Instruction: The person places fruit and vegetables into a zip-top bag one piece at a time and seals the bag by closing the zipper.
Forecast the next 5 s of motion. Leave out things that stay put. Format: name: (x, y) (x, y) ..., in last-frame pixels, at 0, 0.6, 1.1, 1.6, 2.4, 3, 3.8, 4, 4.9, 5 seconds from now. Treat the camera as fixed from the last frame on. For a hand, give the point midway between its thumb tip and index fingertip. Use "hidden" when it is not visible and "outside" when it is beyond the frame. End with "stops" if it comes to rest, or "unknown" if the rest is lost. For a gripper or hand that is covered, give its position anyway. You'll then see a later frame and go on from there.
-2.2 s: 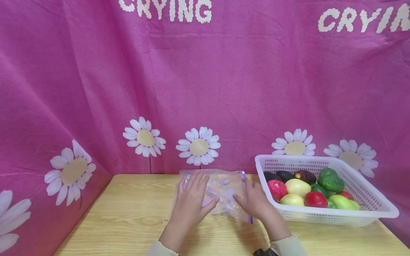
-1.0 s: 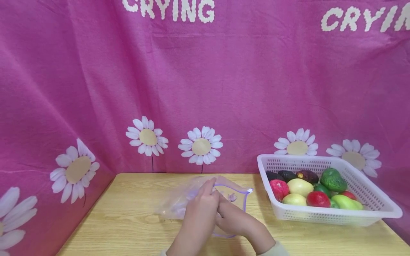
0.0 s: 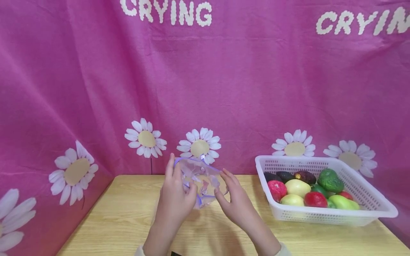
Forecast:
clear zip-top bag with purple zipper: (199, 186) (215, 198) (208, 200) stops
smooth red apple: (316, 201) (316, 201) (309, 194) (304, 189) (231, 193) (186, 220) stops
yellow pear: (292, 202) (292, 202) (292, 202) (292, 202) (292, 202) (292, 202) (292, 202) (285, 199) stops
left hand: (192, 172) (208, 189) (208, 175) (207, 173) (209, 173) (209, 183) (202, 186) stops
right hand: (218, 178) (242, 172) unknown

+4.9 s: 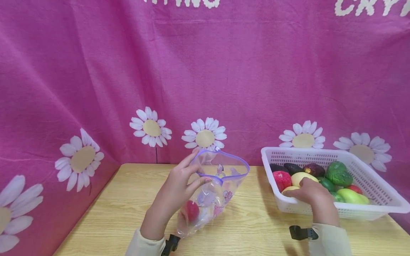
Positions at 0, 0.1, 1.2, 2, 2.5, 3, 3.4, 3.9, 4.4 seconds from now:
clear zip-top bag with purple zipper: (211, 192) (212, 192) (210, 192) (211, 192) (211, 192) (211, 192) (212, 193) (215, 198) (213, 200)
yellow pear: (291, 192) (291, 192) (291, 193) (289, 191) (288, 191) (292, 185) (286, 173) (238, 176) (240, 181)
left hand: (210, 178) (210, 178) (208, 177) (209, 178) (210, 178) (209, 177) (212, 179) (215, 184) (215, 187)

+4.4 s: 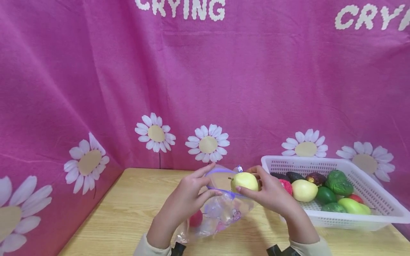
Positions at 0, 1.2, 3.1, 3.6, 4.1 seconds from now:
clear zip-top bag with purple zipper: (217, 205) (227, 189) (221, 188) stops
smooth red apple: (195, 218) (204, 210) (197, 212) stops
yellow pear: (244, 184) (218, 189) (215, 198) stops
yellow pear: (304, 191) (304, 191) (302, 191) (304, 186) (306, 182)
left hand: (219, 192) (212, 172) (207, 164) stops
right hand: (242, 180) (240, 180) (291, 183) unknown

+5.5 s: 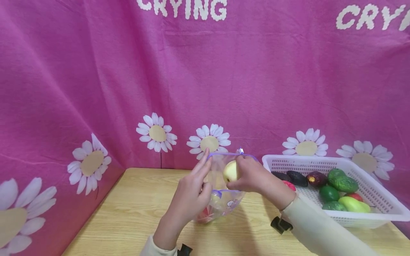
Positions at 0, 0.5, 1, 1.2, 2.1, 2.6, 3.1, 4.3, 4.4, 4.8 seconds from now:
clear zip-top bag with purple zipper: (221, 190) (219, 190) (218, 190) (214, 191) (216, 191) (215, 188) (216, 195) (205, 185) (205, 187) (206, 197)
smooth red apple: (204, 213) (205, 215) (204, 220) (198, 224) (200, 229) (209, 228) (207, 238) (183, 219) (182, 222) (186, 236)
yellow pear: (217, 203) (217, 201) (214, 205) (209, 208) (207, 208) (210, 206) (209, 213) (196, 204) (195, 207) (195, 217)
yellow pear: (233, 171) (232, 174) (227, 190) (222, 191) (218, 184) (216, 183) (216, 194) (208, 191) (207, 193) (210, 196)
left hand: (212, 167) (210, 165) (209, 164) (205, 163) (205, 166) (198, 156) (214, 171) (195, 163) (196, 165) (201, 172)
right hand: (234, 174) (232, 175) (233, 172) (229, 170) (238, 160) (233, 153) (230, 173) (240, 164) (239, 167) (232, 175)

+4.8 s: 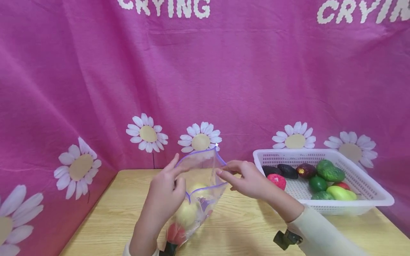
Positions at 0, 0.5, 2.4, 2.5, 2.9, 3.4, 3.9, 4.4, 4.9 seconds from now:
clear zip-top bag with purple zipper: (195, 194) (197, 191) (207, 182) (206, 182) (206, 182) (204, 185) (205, 186) stops
smooth red apple: (176, 234) (178, 230) (184, 214) stops
yellow pear: (186, 214) (190, 211) (198, 199) (197, 199) (198, 200) stops
yellow pear: (200, 193) (194, 192) (204, 179) (203, 178) (204, 179) hidden hidden hidden hidden
wrinkled pinkish-red fruit: (276, 182) (276, 182) (276, 186) (276, 184) (248, 145) (231, 166) (214, 189) stops
left hand: (190, 170) (190, 159) (208, 183) (208, 182) (210, 183) (211, 183) (209, 181) stops
right hand: (221, 171) (225, 172) (271, 184) (270, 180) (247, 144) (229, 163) (229, 177) (233, 176) (237, 174)

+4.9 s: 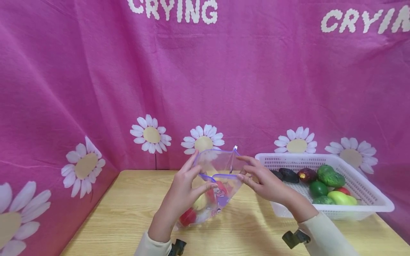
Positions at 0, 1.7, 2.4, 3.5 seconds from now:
bumpy green avocado: (324, 201) (299, 192) (248, 160) (205, 211)
right hand: (241, 176) (291, 182) (245, 157) (231, 172)

